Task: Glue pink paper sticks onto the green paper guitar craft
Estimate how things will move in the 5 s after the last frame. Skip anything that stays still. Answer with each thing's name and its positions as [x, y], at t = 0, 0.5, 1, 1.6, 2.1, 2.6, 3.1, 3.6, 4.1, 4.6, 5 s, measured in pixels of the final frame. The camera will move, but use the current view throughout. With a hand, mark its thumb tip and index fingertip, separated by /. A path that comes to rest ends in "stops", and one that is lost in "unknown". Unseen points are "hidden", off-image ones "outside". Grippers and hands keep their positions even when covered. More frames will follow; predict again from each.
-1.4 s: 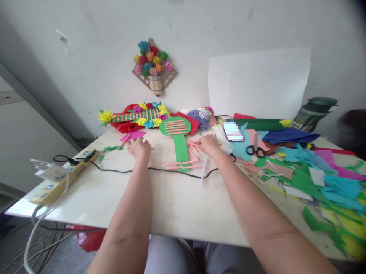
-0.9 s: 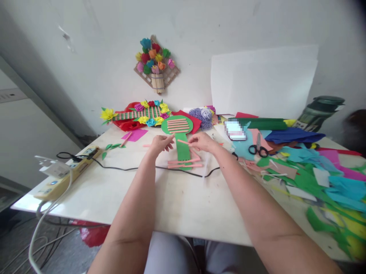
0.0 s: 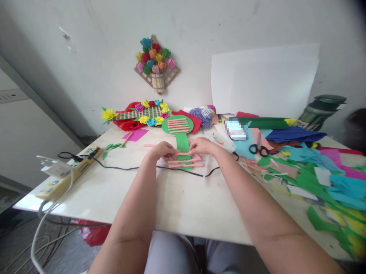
black-handled scissors: [259, 145] [259, 145] [259, 145] [259, 145] [259, 145] [259, 145] [259, 145] [259, 145] [256, 145] [260, 137] [264, 130]
pink paper stick: [184, 154] [183, 155] [183, 156] [183, 156] [184, 155] [185, 136] [184, 135] [193, 133] [208, 133] [204, 132] [201, 134]
left hand: [182, 152]/[176, 155] [180, 155]/[174, 155] [179, 156]/[174, 158] [181, 155]/[173, 159] [179, 155]/[175, 157] [181, 136]/[181, 139] [184, 132]/[185, 136] [197, 132]/[194, 139] [214, 133]/[211, 136] [209, 134]/[206, 138] [204, 136]/[202, 142]
right hand: [190, 153]/[191, 153] [191, 154]/[190, 153] [191, 155]/[190, 155] [192, 156]/[190, 156] [191, 155]/[190, 155] [188, 141]/[190, 142] [186, 140]/[189, 143] [224, 133]/[224, 136] [258, 147]/[260, 144] [254, 145]/[258, 141] [259, 136]/[263, 131]

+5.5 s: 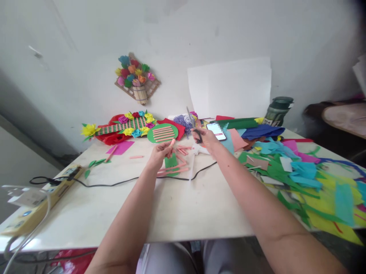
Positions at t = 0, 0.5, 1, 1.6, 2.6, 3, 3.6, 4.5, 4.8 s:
black-handled scissors: [194, 128] [183, 139] [183, 140] [182, 143] [181, 151] [177, 149] [176, 143] stops
pink paper stick: [172, 144] [175, 150] [175, 150] [170, 147] [169, 148] [167, 147] [163, 147] [166, 147] [167, 152]
left hand: [173, 146]/[175, 144] [179, 149]/[178, 151] [178, 150]/[177, 155] [173, 146]/[173, 151] [172, 146]/[172, 152] [170, 146]/[170, 151] [165, 144]/[165, 147] [164, 146]/[162, 149] [165, 152]/[163, 155]
right hand: [192, 132]/[191, 131] [178, 145]/[181, 139] [178, 145]/[181, 138] [179, 146]/[180, 143] [179, 156]/[179, 156] [177, 154]/[178, 156] [172, 150]/[174, 147] [171, 143]/[176, 139] [172, 147]/[176, 142]

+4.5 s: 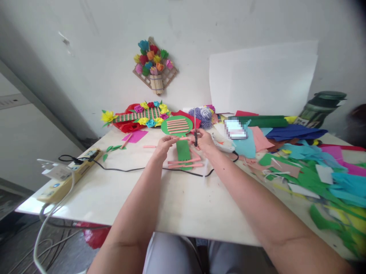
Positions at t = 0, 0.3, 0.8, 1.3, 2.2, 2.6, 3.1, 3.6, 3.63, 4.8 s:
black-handled scissors: [196, 133] [195, 136] [191, 139] [188, 145] stops
pink paper stick: [181, 139] [181, 144] [182, 151] [184, 156] stops
left hand: [179, 138]/[177, 141] [180, 144]/[177, 147] [180, 152]/[176, 155] [182, 157]/[177, 157] stops
right hand: [186, 136]/[192, 132] [187, 139]/[192, 135] [189, 149]/[190, 143] [190, 154]/[189, 150] [190, 153]/[188, 150] stops

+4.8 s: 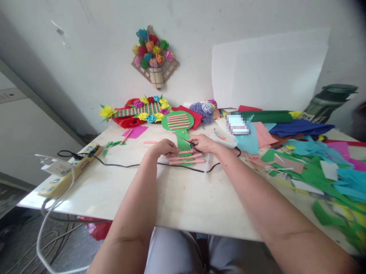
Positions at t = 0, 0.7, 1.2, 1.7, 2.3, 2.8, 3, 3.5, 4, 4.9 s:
left hand: [181, 152]/[176, 154] [180, 152]/[176, 154] [183, 151]/[176, 154] [180, 152]/[177, 154] [182, 150]/[177, 154] [182, 150]/[177, 154] [182, 150]/[177, 153] [181, 150]/[177, 153] [185, 143]/[184, 144] [189, 153]/[189, 151]

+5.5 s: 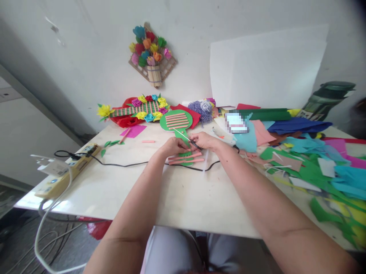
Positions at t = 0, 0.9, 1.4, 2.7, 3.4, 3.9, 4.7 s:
black-handled scissors: [189, 139] [188, 138] [188, 138] [192, 127] [191, 134] [189, 135] [187, 137]
pink paper stick: [185, 150] [184, 150] [184, 150] [184, 136] [178, 130] [177, 131] [176, 132]
left hand: [187, 152]/[188, 150] [180, 146]/[175, 151] [180, 150]/[175, 154] [186, 138]/[184, 142] [181, 129]/[179, 133] stops
right hand: [190, 148]/[187, 146] [191, 149]/[189, 146] [191, 148]/[189, 146] [186, 137]/[186, 130] [186, 138]/[189, 140] [183, 140]/[189, 144] [184, 143]/[186, 145]

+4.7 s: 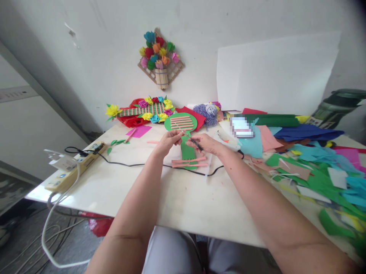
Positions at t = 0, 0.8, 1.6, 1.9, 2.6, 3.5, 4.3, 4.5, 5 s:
black-handled scissors: [192, 139] [196, 129] [198, 134] [200, 132] [195, 137] [192, 144] stops
pink paper stick: [181, 134] [188, 139] [190, 143] [188, 150] [189, 154] stops
left hand: [184, 133]/[183, 138] [192, 141]/[188, 137] [191, 145]/[188, 144] [188, 151]/[187, 151] [186, 149]/[182, 150] [182, 154]/[178, 156] stops
right hand: [188, 145]/[190, 147] [188, 136]/[190, 130] [190, 139]/[192, 135] [195, 138]/[195, 136] [194, 146]/[195, 145] [196, 153]/[189, 149] [195, 151]/[191, 148] [195, 151]/[190, 148] [196, 153]/[188, 148]

